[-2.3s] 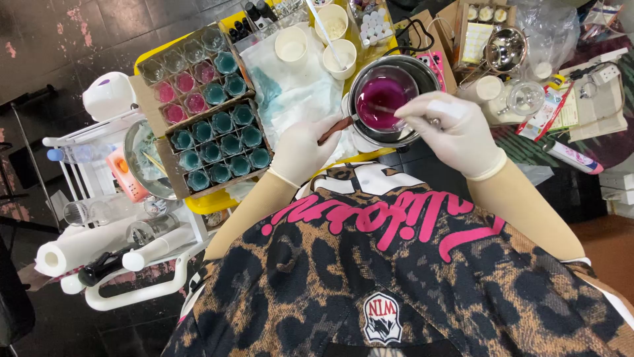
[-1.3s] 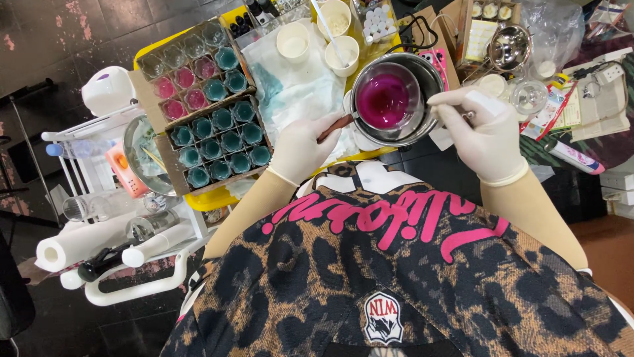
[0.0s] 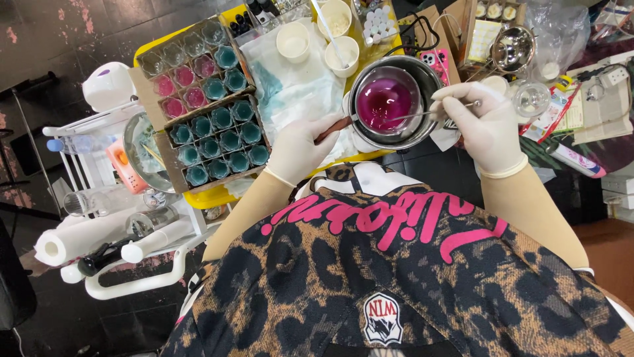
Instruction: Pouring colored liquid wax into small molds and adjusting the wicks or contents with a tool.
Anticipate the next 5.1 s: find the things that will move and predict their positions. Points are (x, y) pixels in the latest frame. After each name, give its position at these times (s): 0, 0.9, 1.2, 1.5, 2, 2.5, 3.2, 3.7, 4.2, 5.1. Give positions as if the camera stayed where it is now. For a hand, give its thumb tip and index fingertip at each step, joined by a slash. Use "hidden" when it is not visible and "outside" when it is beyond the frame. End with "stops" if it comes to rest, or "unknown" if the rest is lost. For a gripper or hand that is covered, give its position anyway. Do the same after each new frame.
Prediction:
thin metal stirring rod: (432, 112) (429, 96) (447, 86) (454, 89) (422, 98) (423, 92) (407, 119) (393, 126) (393, 124) (418, 103)
left hand: (337, 133)/(344, 117) (339, 130)/(347, 114) (341, 129)/(349, 113) (341, 131)/(349, 114) (338, 129)/(346, 112) (336, 128)/(344, 112) (333, 129)/(341, 111) (329, 130)/(336, 118) (328, 127)/(336, 111) (326, 126)/(334, 109)
right hand: (449, 100)/(440, 96) (439, 97)/(432, 92) (455, 80)/(447, 77) (467, 83)/(458, 80) (428, 109)/(422, 104) (428, 93)/(424, 88) (410, 124)/(403, 119) (396, 134)/(390, 128) (395, 128)/(390, 121) (425, 107)/(420, 99)

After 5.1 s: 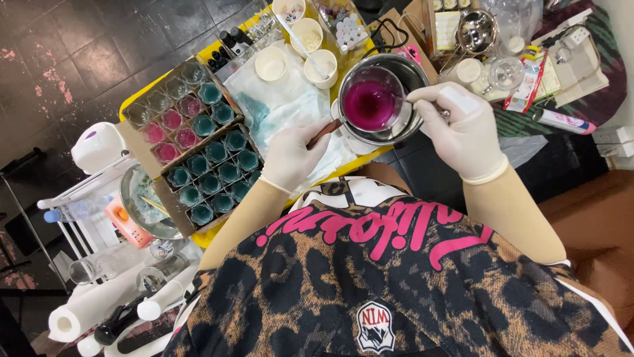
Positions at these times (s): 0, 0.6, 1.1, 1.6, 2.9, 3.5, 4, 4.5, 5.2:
thin metal stirring rod: (412, 102) (416, 115) (427, 125) (417, 109) (413, 98) (425, 101) (428, 100) (426, 111) (435, 111)
right hand: (420, 105)/(414, 99) (422, 119)/(415, 113) (433, 122)/(426, 117) (423, 111)/(419, 104) (416, 99)/(412, 95) (434, 91)/(425, 85) (461, 93)/(455, 86) (449, 113)/(450, 98) (460, 93)/(456, 90)

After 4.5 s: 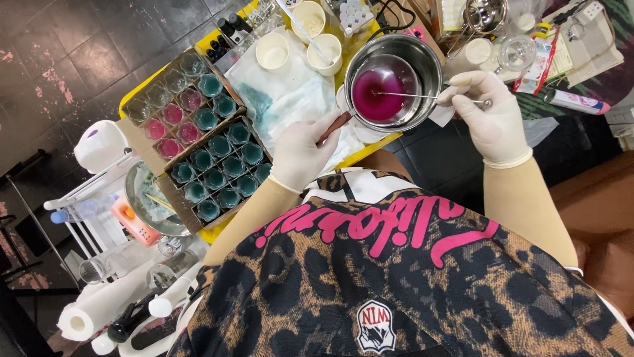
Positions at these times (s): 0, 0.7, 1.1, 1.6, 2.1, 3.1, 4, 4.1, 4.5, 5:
thin metal stirring rod: (432, 97) (441, 96) (441, 94) (436, 96) (436, 104) (446, 93) (459, 63) (463, 62) (460, 63) (491, 67)
left hand: (336, 134)/(344, 111) (336, 132)/(346, 110) (339, 132)/(342, 110) (340, 130)/(344, 106) (339, 129)/(344, 104) (335, 125)/(339, 108) (338, 116)/(338, 105) (338, 116)/(341, 105) (333, 120)/(343, 101) (332, 120)/(340, 105)
right hand: (456, 98)/(457, 82) (468, 76)/(463, 73) (474, 73)/(469, 73) (471, 84)/(469, 77) (465, 101)/(464, 97) (482, 76)/(481, 73) (499, 25)/(495, 37) (508, 23)/(504, 32) (504, 29)/(503, 30) (528, 54)/(530, 54)

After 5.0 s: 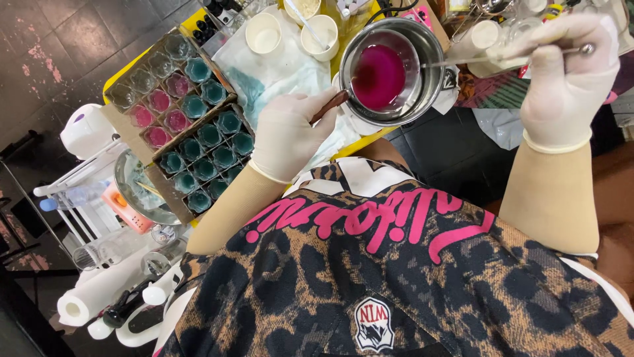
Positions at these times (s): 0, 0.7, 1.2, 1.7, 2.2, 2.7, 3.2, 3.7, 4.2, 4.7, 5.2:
thin metal stirring rod: (503, 58) (508, 67) (512, 64) (508, 70) (466, 75) (480, 74) (466, 67) (471, 62) (501, 69) (491, 78) (452, 90)
right hand: (544, 44)/(546, 45) (549, 46)/(553, 59) (566, 54)/(566, 52) (566, 58)/(563, 56) (506, 70)/(514, 64) (520, 67)/(529, 66) (504, 37)/(500, 41) (509, 33)/(507, 42) (545, 53)/(543, 68) (534, 59)/(532, 64) (473, 76)/(471, 76)

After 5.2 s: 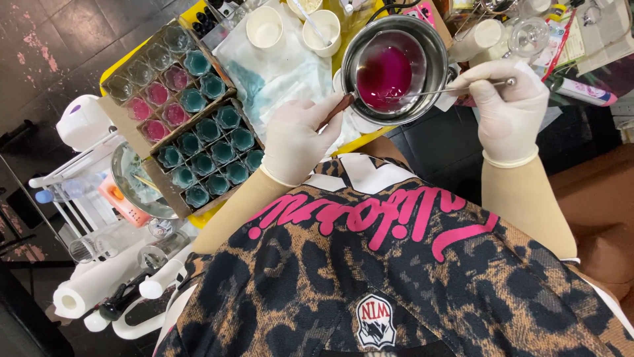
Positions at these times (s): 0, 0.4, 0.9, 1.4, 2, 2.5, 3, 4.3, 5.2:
thin metal stirring rod: (452, 90) (463, 87) (451, 88) (435, 111) (455, 101) (464, 86) (495, 64) (484, 77) (469, 89)
right hand: (473, 76)/(470, 76) (484, 78)/(480, 80) (470, 87)/(463, 93) (444, 113)/(440, 110) (468, 94)/(463, 101) (490, 69)/(487, 74) (548, 39)/(541, 47) (522, 70)/(527, 66) (485, 80)/(486, 82)

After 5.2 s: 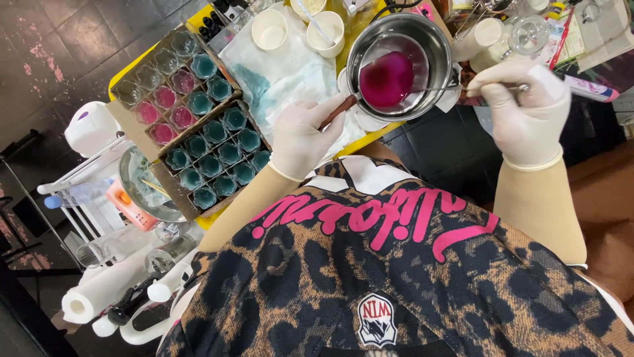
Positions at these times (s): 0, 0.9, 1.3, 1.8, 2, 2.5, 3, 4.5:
steel melting pot with wooden handle: (399, 66) (394, 77) (390, 75) (378, 77) (372, 76) (354, 71) (343, 67) (340, 70)
thin metal stirring rod: (468, 88) (434, 78) (477, 55) (443, 53) (446, 51) (426, 48) (425, 37) (404, 29)
left hand: (341, 118)/(348, 97) (337, 120)/(340, 101) (328, 119)/(330, 100) (318, 122)/(319, 104) (314, 121)/(315, 103) (299, 119)/(299, 101) (289, 115)/(287, 98) (287, 115)/(285, 98)
right hand: (484, 80)/(485, 81) (455, 73)/(452, 73) (513, 32)/(510, 37) (475, 32)/(481, 19) (481, 33)/(490, 13) (460, 28)/(465, 10) (451, 19)/(450, 20) (416, 4)/outside

